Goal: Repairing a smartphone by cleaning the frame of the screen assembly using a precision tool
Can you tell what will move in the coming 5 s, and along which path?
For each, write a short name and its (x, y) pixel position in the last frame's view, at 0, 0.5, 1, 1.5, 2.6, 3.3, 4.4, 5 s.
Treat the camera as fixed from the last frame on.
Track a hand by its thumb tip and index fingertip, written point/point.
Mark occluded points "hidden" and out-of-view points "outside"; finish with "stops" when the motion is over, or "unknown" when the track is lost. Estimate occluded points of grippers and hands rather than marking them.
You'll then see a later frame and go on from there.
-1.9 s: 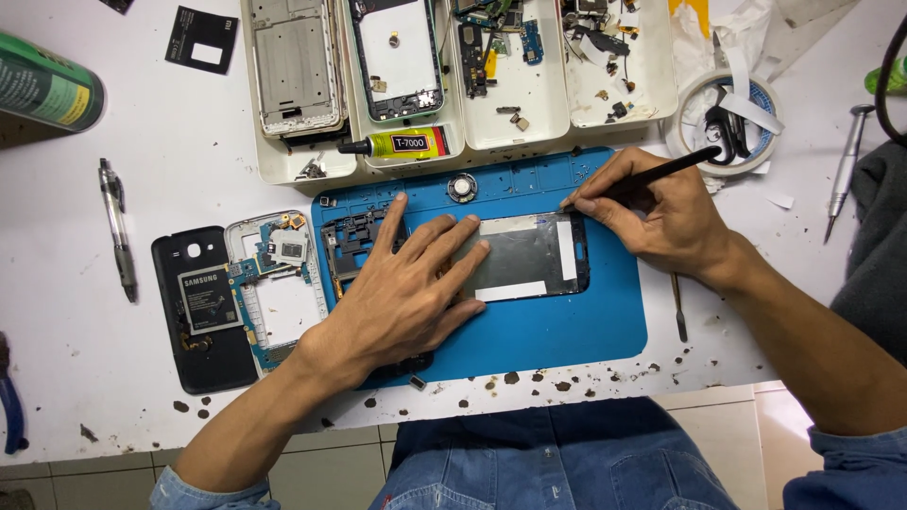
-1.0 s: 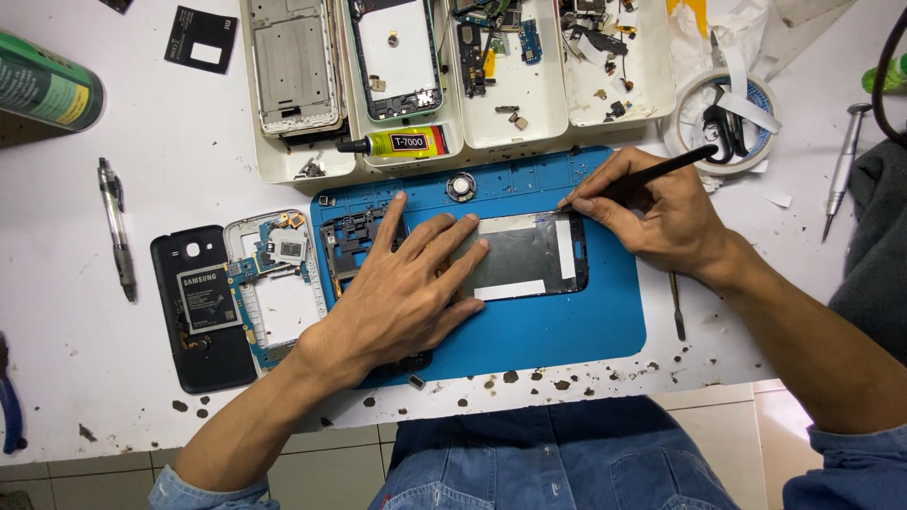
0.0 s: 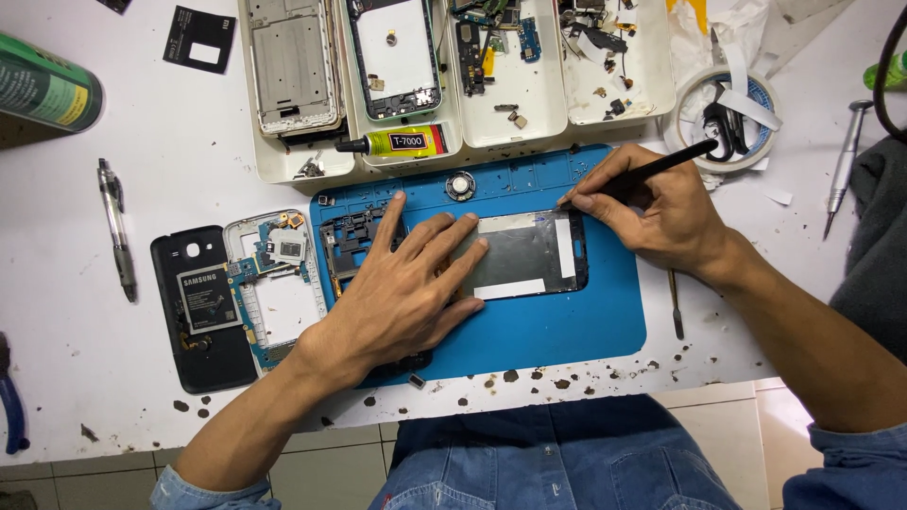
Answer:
black tweezers: (636, 174) (636, 175) (636, 176) (636, 174) (634, 175) (633, 175) (647, 159) (645, 174)
left hand: (484, 306)/(485, 242) (485, 305)/(486, 243) (485, 306)/(484, 242) (484, 305)/(485, 242) (484, 306)/(485, 242) (484, 306)/(485, 241) (486, 310)/(485, 242) (547, 260)/(539, 219)
right hand: (577, 204)/(583, 190) (576, 204)/(582, 190) (575, 204)/(580, 191) (574, 204)/(581, 190) (574, 203)/(579, 190) (570, 203)/(578, 190) (582, 192)/(587, 176) (587, 222)/(595, 208)

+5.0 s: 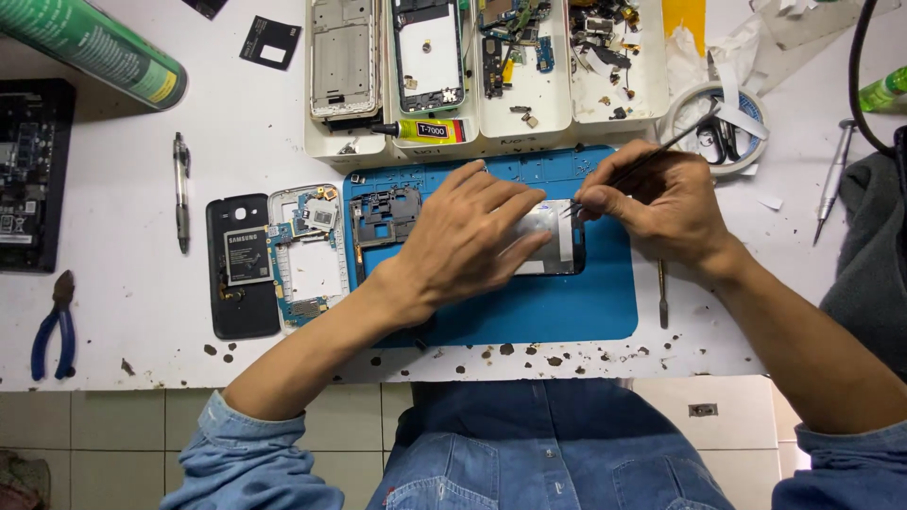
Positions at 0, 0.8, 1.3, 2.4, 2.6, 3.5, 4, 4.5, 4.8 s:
black tweezers: (639, 163) (582, 193) stops
left hand: (547, 235)/(541, 197) (481, 284)/(476, 220) (474, 279)/(478, 219) stops
right hand: (582, 198)/(591, 188) (589, 214)/(583, 187) (589, 204)/(582, 174) (570, 204)/(569, 191) (561, 218)/(565, 196) (603, 223)/(546, 201) (605, 221)/(538, 200) (582, 208)/(593, 194) (566, 217)/(559, 199)

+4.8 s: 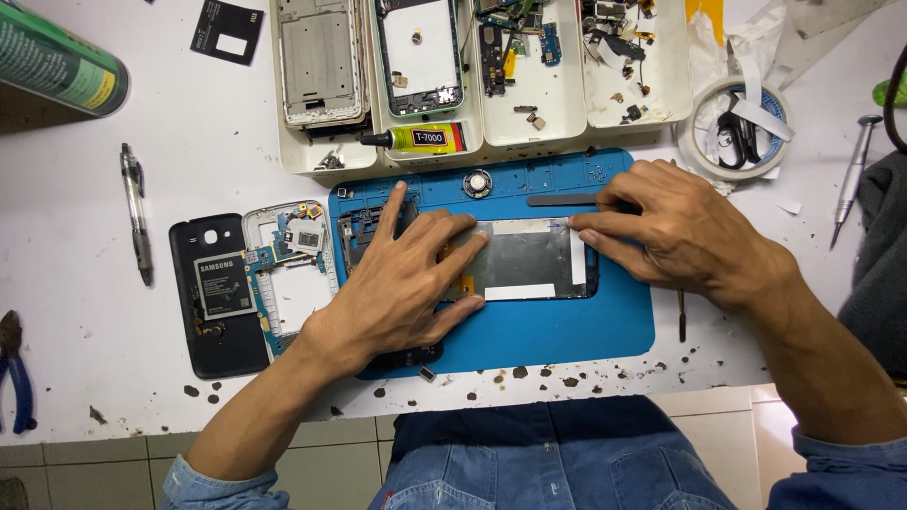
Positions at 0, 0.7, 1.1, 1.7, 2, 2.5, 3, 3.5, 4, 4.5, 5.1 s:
right hand: (580, 236)/(572, 216) (578, 230)/(572, 214) (576, 231)/(567, 214) (587, 232)/(590, 217) (585, 231)/(570, 215) (580, 227)/(567, 211) (586, 227)/(564, 211) (580, 231)/(578, 215) (592, 233)/(602, 211) (586, 264)/(561, 218) (587, 271)/(555, 203)

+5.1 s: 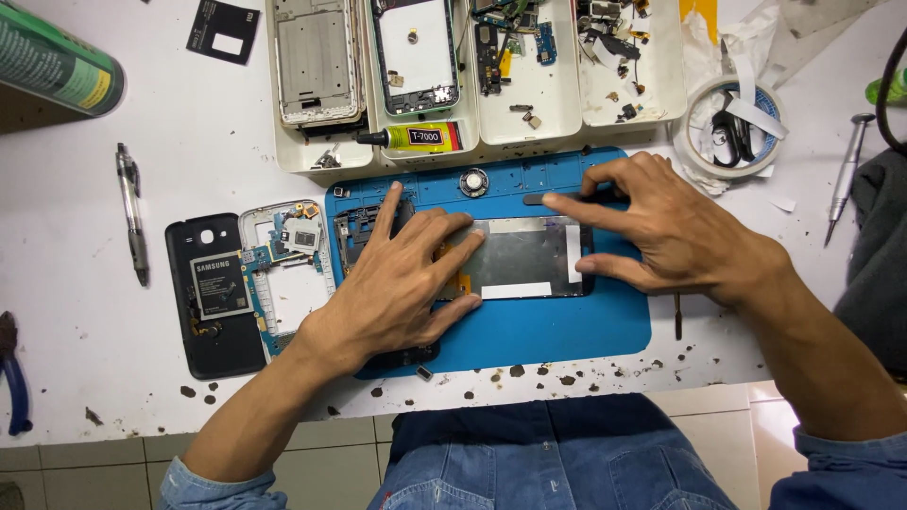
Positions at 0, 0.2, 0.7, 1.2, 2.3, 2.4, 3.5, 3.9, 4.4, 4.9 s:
black tweezers: (584, 198) (584, 198) (584, 198) (584, 198) (618, 183) (641, 170) (653, 168) (651, 173) (658, 181) (658, 182)
right hand: (584, 270)/(551, 202) (592, 223)/(604, 209) (579, 283)/(546, 216) (585, 276)/(554, 216) (635, 198)/(616, 144) (639, 190)/(628, 147) (598, 206)/(612, 178) (597, 208)/(613, 185) (595, 212)/(612, 195) (597, 213)/(612, 195)

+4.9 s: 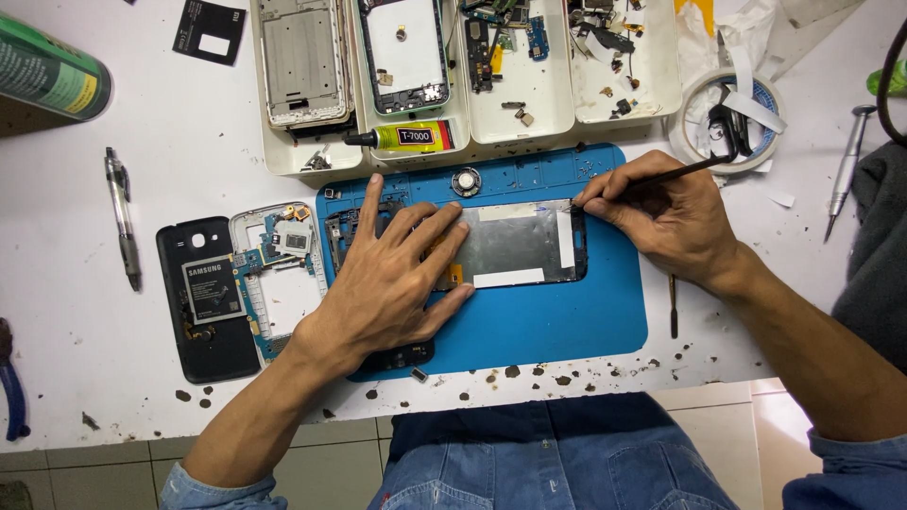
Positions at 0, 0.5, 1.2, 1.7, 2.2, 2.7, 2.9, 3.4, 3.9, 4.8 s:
black tweezers: (652, 178) (653, 179) (655, 176) (650, 177) (650, 176) (647, 172) (644, 171) (641, 168) (702, 86) hidden
right hand: (591, 211)/(606, 193) (592, 212)/(607, 194) (594, 210)/(607, 187) (591, 212)/(601, 189) (593, 212)/(603, 189) (592, 207)/(603, 187) (590, 209)/(599, 185) (581, 205)/(584, 190) (592, 113)/(615, 93) unknown

